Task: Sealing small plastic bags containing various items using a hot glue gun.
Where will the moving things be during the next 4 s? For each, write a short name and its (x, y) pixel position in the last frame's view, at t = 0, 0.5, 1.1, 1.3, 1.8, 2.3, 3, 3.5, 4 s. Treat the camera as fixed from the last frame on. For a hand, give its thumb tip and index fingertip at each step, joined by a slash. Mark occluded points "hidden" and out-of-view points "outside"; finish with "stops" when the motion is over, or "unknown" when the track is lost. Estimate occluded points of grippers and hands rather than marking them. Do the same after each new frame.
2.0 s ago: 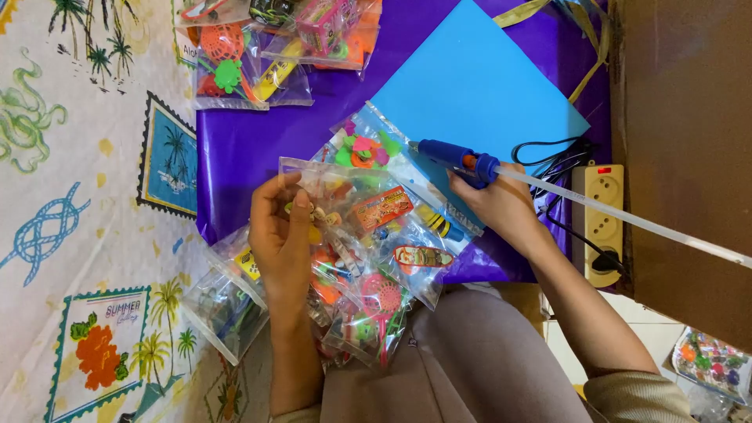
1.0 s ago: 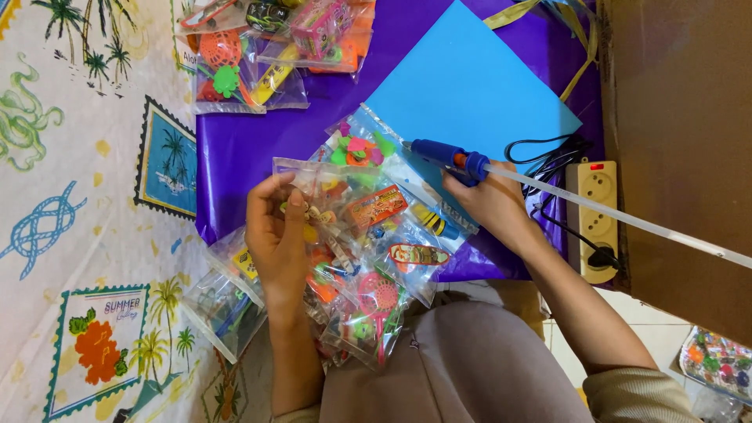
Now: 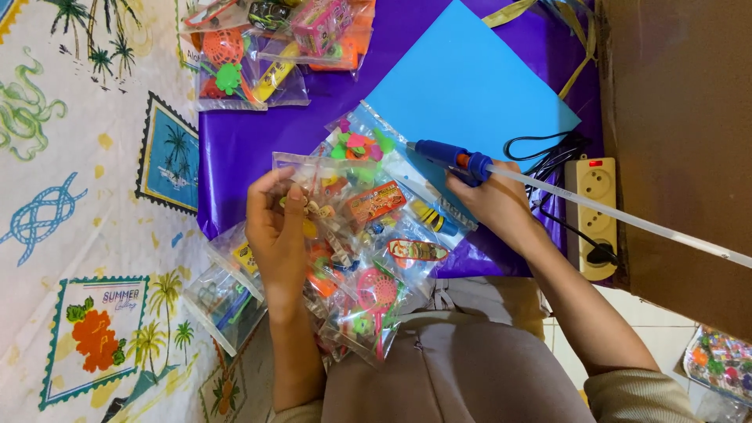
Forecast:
blue hot glue gun: (458, 160) (463, 162) (468, 168) (469, 169) (458, 157) (526, 133) (473, 146) (463, 148) (458, 149)
clear toy bag with green toy and red stick: (325, 206) (326, 207) (327, 208) (328, 209) (325, 208) (344, 190) (338, 170) (338, 167) (336, 164)
left hand: (296, 189)/(291, 171) (294, 189)/(288, 169) (294, 190)/(288, 171) (295, 192)/(288, 170) (299, 190)/(292, 168) (385, 179)/(386, 141) (395, 156)/(407, 129) (396, 147)/(406, 133) (395, 150)/(402, 139)
right hand: (447, 169)/(469, 190) (453, 174)/(473, 191) (456, 180)/(478, 195) (457, 180)/(480, 196) (454, 166)/(485, 183) (469, 159)/(490, 162) (450, 174)/(464, 163) stops

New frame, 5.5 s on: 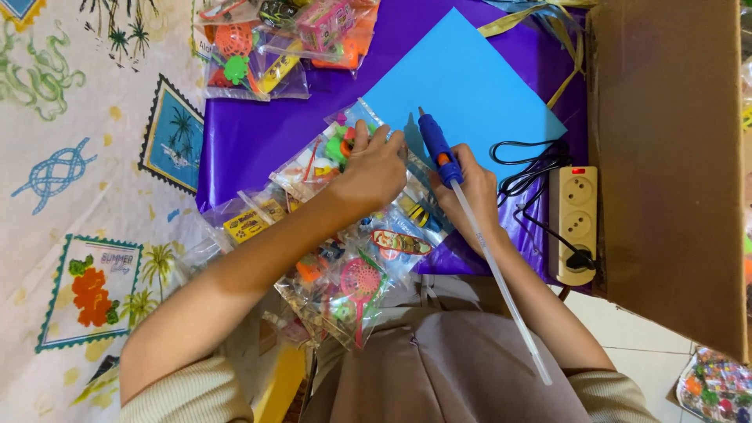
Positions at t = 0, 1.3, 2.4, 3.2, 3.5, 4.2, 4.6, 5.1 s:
blue hot glue gun: (441, 150) (466, 178) (450, 172) (448, 174) (447, 174) (449, 182) (443, 175) (485, 163)
left hand: (392, 165)/(397, 155) (409, 143)/(388, 156) (407, 142)/(388, 154) (410, 140)/(388, 155) (406, 142)/(387, 155) (407, 148)/(386, 163) (406, 157)/(388, 161) (416, 177)/(401, 160)
right hand: (434, 174)/(443, 167) (441, 185)/(461, 197) (427, 181)/(456, 204) (428, 182)/(459, 209) (429, 183)/(459, 209) (431, 187)/(463, 216) (424, 186)/(453, 205) (460, 183)/(492, 195)

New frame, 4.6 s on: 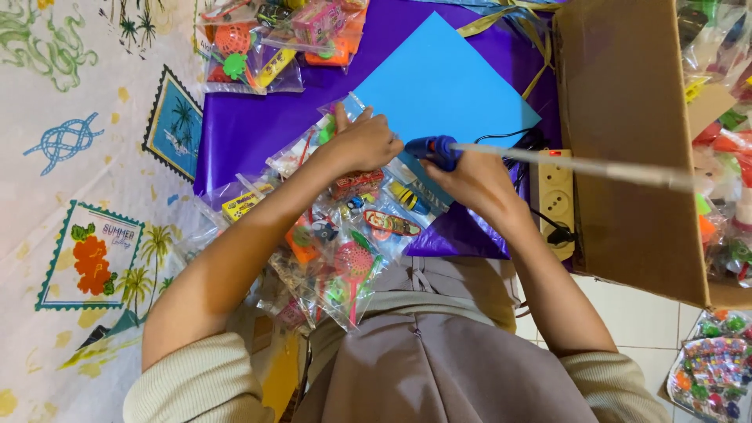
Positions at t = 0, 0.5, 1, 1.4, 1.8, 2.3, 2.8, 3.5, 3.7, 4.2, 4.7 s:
blue hot glue gun: (435, 150) (473, 134) (483, 140) (487, 146) (485, 151) (474, 164) (454, 159) stops
left hand: (399, 139)/(382, 146) (410, 157)/(395, 143) (396, 170)/(399, 163) (414, 166)/(401, 140) (411, 164)/(400, 146) (407, 155)/(399, 153) (407, 142)/(401, 141) (408, 140)/(402, 143) (406, 139)/(399, 147) (405, 141)/(399, 143) (403, 143)/(398, 141)
right hand: (417, 162)/(445, 181) (449, 153)/(482, 167) (467, 156)/(488, 170) (468, 157)/(485, 168) (461, 164)/(482, 168) (450, 176)/(474, 182) (433, 168)/(457, 179) (433, 161)/(458, 183) (433, 163)/(460, 183) (430, 166)/(458, 187) (430, 168)/(463, 194)

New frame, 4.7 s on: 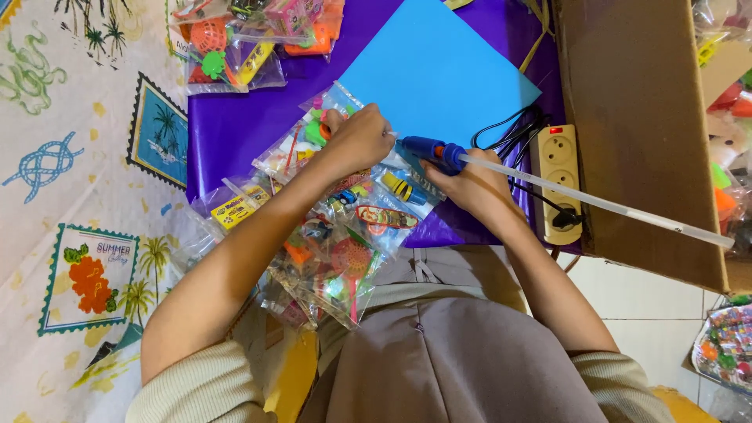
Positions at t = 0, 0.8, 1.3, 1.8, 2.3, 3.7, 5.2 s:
blue hot glue gun: (436, 152) (438, 155) (447, 157) (464, 162) (471, 163) (450, 158) (447, 160)
left hand: (388, 140)/(385, 137) (387, 139)/(386, 139) (394, 156)/(393, 145) (396, 150)/(399, 140) (401, 154)/(400, 148) (401, 138)/(400, 145) (401, 137)/(399, 141)
right hand: (417, 164)/(453, 188) (419, 167)/(451, 184) (428, 176)/(461, 176) (453, 180)/(472, 189) (460, 182)/(477, 187) (437, 170)/(459, 179) (429, 167)/(459, 190)

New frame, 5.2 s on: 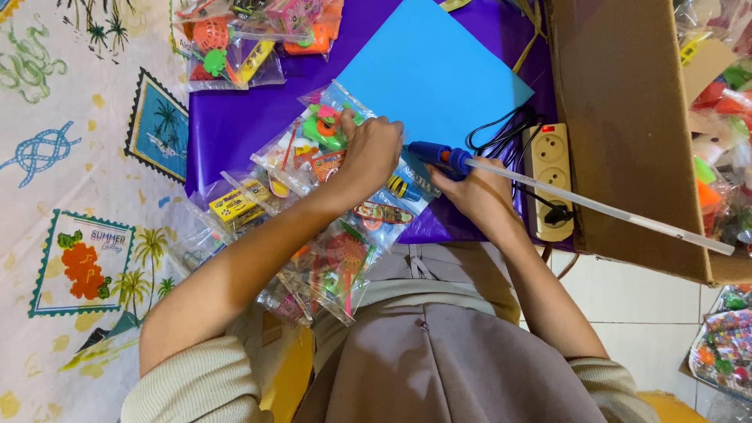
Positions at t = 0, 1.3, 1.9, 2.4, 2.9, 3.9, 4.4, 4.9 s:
blue hot glue gun: (442, 156) (443, 156) (444, 156) (438, 150) (471, 141) (469, 140) (464, 142) (458, 142)
left hand: (397, 135)/(395, 138) (396, 138)/(397, 137) (389, 143)/(398, 139) (395, 143)/(401, 140) (398, 147)/(401, 138) (408, 156)/(409, 147) stops
right hand: (424, 163)/(454, 186) (426, 171)/(454, 181) (423, 173)/(456, 177) (426, 169)/(458, 176) (454, 162)/(480, 175) (451, 152)/(468, 170) (448, 153)/(463, 171) (445, 158)/(459, 163)

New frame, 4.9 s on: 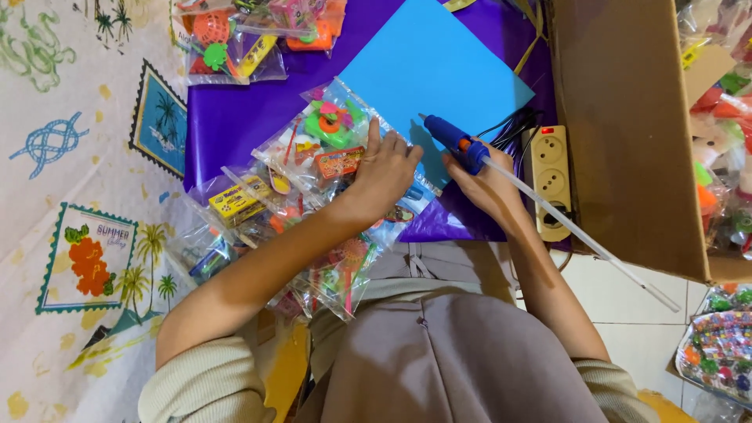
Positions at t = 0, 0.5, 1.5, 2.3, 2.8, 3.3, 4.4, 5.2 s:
clear toy bag with green toy and red stick: (317, 136) (315, 136) (322, 148) (312, 145) (312, 142) (312, 141) (291, 167) (282, 172)
left hand: (401, 158)/(411, 150) (402, 160)/(412, 150) (324, 105)/(325, 101) (383, 134)/(358, 139) (391, 122)/(363, 134) (384, 120)/(359, 132) (202, 276)/(188, 255) (204, 274)/(170, 257)
right hand: (444, 159)/(458, 164) (447, 162)/(459, 159) (474, 150)/(456, 123) (420, 177)/(401, 154) (422, 179)/(406, 160) (424, 178)/(409, 161) (335, 246)/(308, 223) (362, 205)/(341, 195)

